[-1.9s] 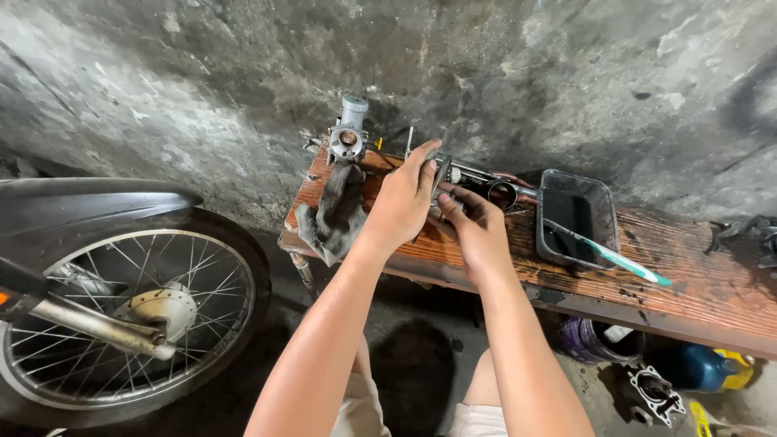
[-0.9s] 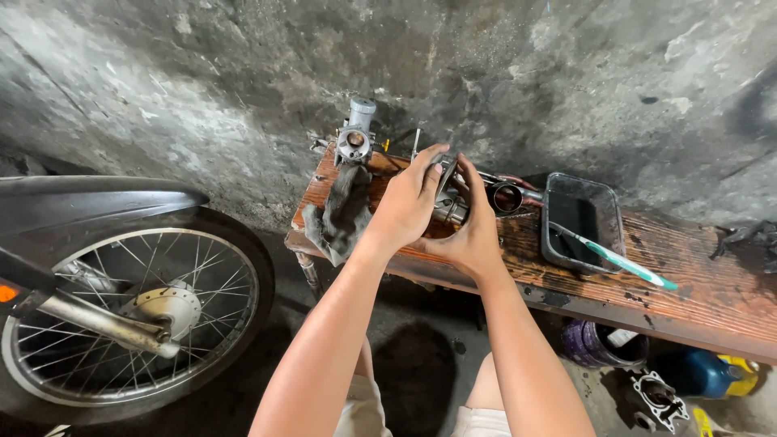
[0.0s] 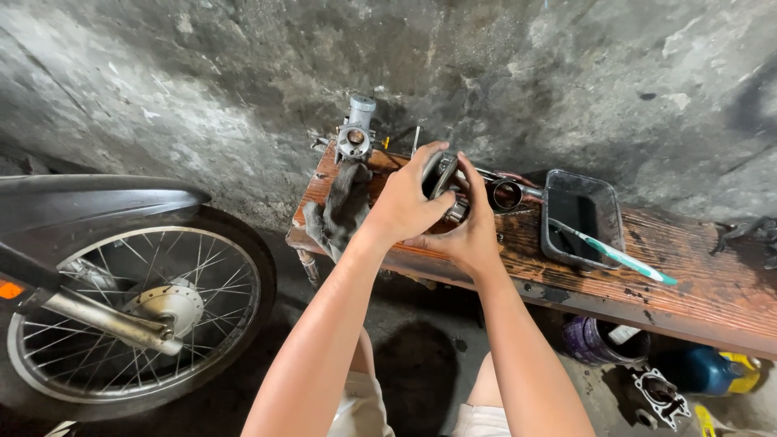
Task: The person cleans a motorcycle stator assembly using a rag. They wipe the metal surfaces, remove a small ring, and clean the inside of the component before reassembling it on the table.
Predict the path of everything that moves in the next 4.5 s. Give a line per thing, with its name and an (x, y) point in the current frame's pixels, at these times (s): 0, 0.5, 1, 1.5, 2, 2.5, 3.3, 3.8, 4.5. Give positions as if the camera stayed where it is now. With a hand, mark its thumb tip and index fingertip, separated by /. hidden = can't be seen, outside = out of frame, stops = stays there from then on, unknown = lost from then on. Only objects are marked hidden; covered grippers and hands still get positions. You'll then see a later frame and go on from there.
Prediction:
metal double-disc pulley assembly: (443, 185) (442, 186) (441, 186) (438, 193) (439, 192) (436, 191) (442, 193) (431, 201) (431, 201)
dirty gray rag: (339, 212) (339, 212) (339, 212) (339, 212) (339, 212) (339, 212) (339, 212) (337, 208) (370, 250)
left hand: (454, 195)/(450, 142) (448, 198)/(448, 146) (455, 183)/(445, 144) (446, 202)/(434, 156) (437, 211)/(428, 159) (435, 208)/(418, 166) (452, 218)/(410, 168) (356, 230)/(351, 235) (376, 275)/(375, 263)
right hand: (402, 240)/(461, 155) (402, 238)/(458, 153) (404, 243)/(459, 152) (461, 205)/(451, 216) (451, 224)/(463, 199) (525, 236)/(517, 232) (496, 238)/(499, 236) (437, 267)/(436, 260) (388, 269)/(383, 272)

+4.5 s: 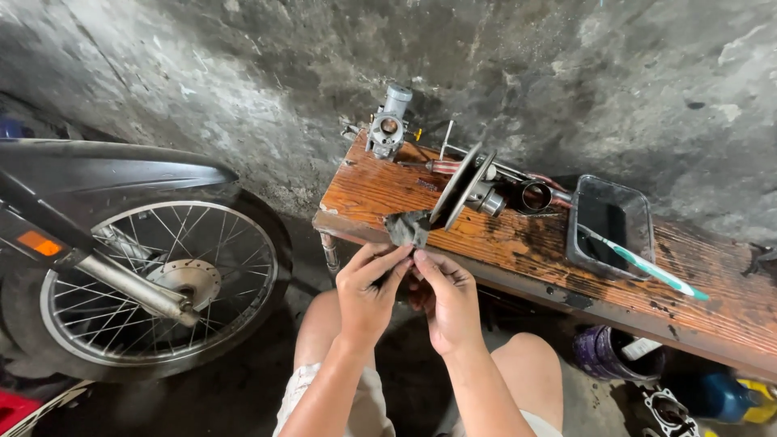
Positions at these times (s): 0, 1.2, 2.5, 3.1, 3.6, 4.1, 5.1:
dirty gray rag: (407, 233) (439, 281) (465, 290) (469, 310) (470, 311) stops
left hand: (410, 258)/(412, 246) (435, 277)/(434, 264) (461, 280)/(460, 273) (462, 283)/(455, 269) (463, 289)/(456, 262) (461, 296)/(448, 263) (461, 297)/(459, 264)
right hand: (420, 255)/(414, 258) (453, 279)/(447, 267) (462, 267)/(468, 264) (483, 279)/(483, 273) (473, 285)/(472, 274) (477, 286)/(476, 276) (475, 293)/(475, 282)

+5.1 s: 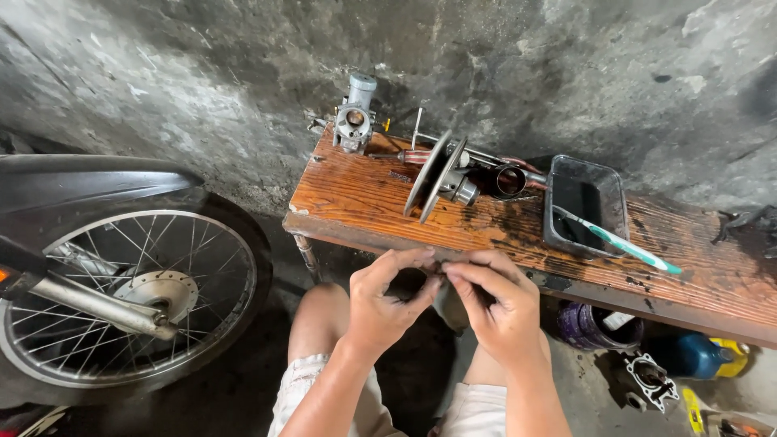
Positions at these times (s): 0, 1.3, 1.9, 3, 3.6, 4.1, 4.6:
dirty gray rag: (449, 303) (445, 301) (451, 304) (358, 192) (350, 187) stops
small metal pin with ring: (437, 268) (431, 268) (435, 272) (325, 236) (395, 253) (454, 258) (468, 257)
left hand: (436, 285)/(430, 252) (432, 281)/(419, 251) (431, 283)/(419, 264) (327, 241)/(304, 250) (396, 269)/(382, 265) (450, 267)/(445, 262) (465, 266)/(467, 249)
right hand: (450, 279)/(449, 269) (445, 281)/(444, 271) (450, 286)/(453, 277) (361, 205)/(351, 205) (405, 262)/(400, 246) (465, 266)/(464, 256) (479, 266)/(479, 255)

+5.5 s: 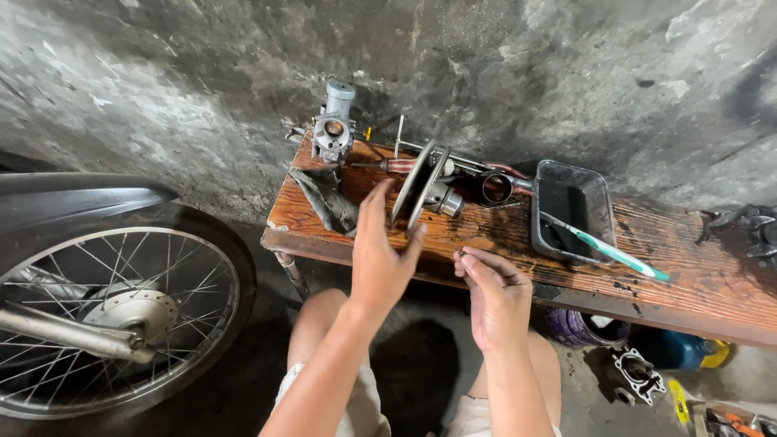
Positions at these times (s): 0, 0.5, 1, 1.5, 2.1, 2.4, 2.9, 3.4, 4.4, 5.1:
metal double-disc pulley assembly: (424, 189) (453, 207) (452, 206) (453, 205) (446, 201) (445, 199) (448, 200) (447, 200) (452, 202) (442, 194)
left hand: (422, 221)/(390, 178) (436, 237)/(440, 198) (436, 232)/(438, 198) (433, 227)/(433, 195) (428, 221)/(428, 189) (428, 217)/(427, 188) (431, 222)/(429, 190) (429, 221)/(427, 189) (434, 224)/(433, 192) (429, 210)/(422, 178)
right hand: (464, 260)/(469, 247) (468, 232)/(467, 226) (457, 226)/(458, 226) (457, 223)/(455, 222) (452, 213)/(457, 205) (458, 209)/(447, 203) (458, 208)/(446, 203) (455, 212)/(453, 211) (460, 217)/(459, 215) (441, 224)/(457, 201)

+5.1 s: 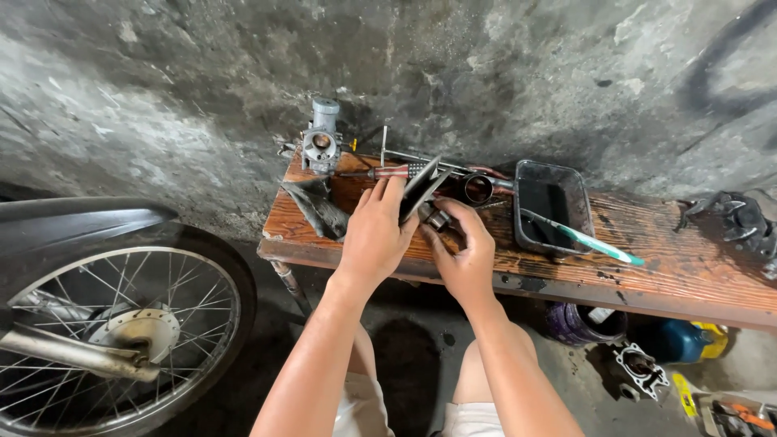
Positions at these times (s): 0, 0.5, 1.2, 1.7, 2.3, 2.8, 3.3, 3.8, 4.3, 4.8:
metal double-disc pulley assembly: (424, 195) (425, 196) (428, 197) (427, 191) (421, 192) (420, 192) (402, 193) (464, 198) (482, 218) (474, 224)
dirty gray rag: (316, 208) (316, 208) (316, 208) (316, 208) (316, 208) (316, 208) (316, 208) (313, 206) (369, 213) (380, 195)
left hand: (414, 211)/(405, 181) (413, 216)/(408, 184) (430, 209)/(428, 177) (428, 205)/(419, 174) (430, 193)/(415, 177) (436, 184)/(419, 177) (397, 164)/(393, 175) (351, 228)/(336, 212) (410, 250)/(408, 240) (418, 205)/(421, 202)
right hand: (425, 223)/(439, 201) (418, 222)/(428, 204) (405, 220)/(418, 203) (412, 214)/(420, 205) (403, 211)/(420, 200) (409, 214)/(420, 200) (400, 208)/(417, 191) (483, 179)/(481, 184) (505, 199)/(500, 205) (495, 207)/(494, 214)

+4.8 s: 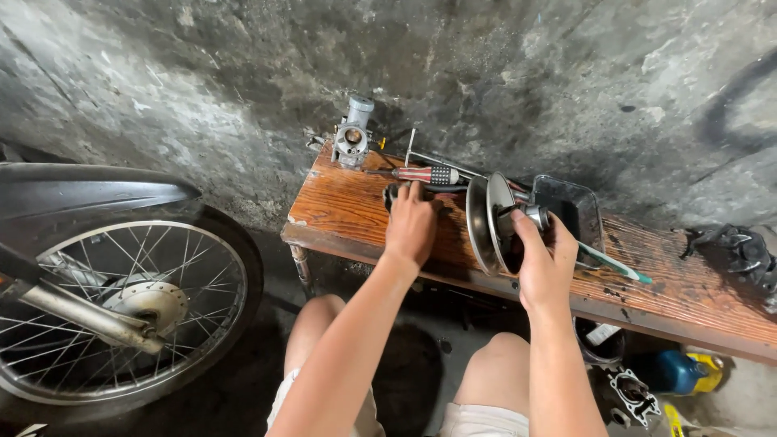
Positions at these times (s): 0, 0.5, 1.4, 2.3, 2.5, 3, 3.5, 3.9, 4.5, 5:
metal double-disc pulley assembly: (498, 223) (456, 226) (426, 225) stops
dirty gray rag: (401, 197) (331, 200) (339, 196) (342, 204) (340, 204) (357, 249) (398, 267) (405, 271) (420, 287) (427, 298)
dark metal collar sleeve: hidden hidden (491, 200) (522, 216) (492, 261) (427, 266) (424, 276) (424, 286) (421, 287) (429, 316)
left hand: (435, 211)/(437, 209) (356, 204)/(358, 193) (358, 207)/(358, 194) (356, 217)/(358, 204) (356, 214)/(361, 209) (374, 253)/(365, 241) (407, 290)/(409, 255) (401, 291)/(409, 261) (413, 317)/(409, 294) (419, 322)/(419, 302)
right hand: (514, 213)/(513, 221) (461, 220)/(472, 221) (487, 196)/(500, 178) (494, 235)/(529, 219) (478, 273)/(511, 260) (425, 294)/(444, 255) (407, 300)/(425, 270) (410, 313)/(435, 284) (421, 316)/(441, 285) (413, 341)/(437, 315)

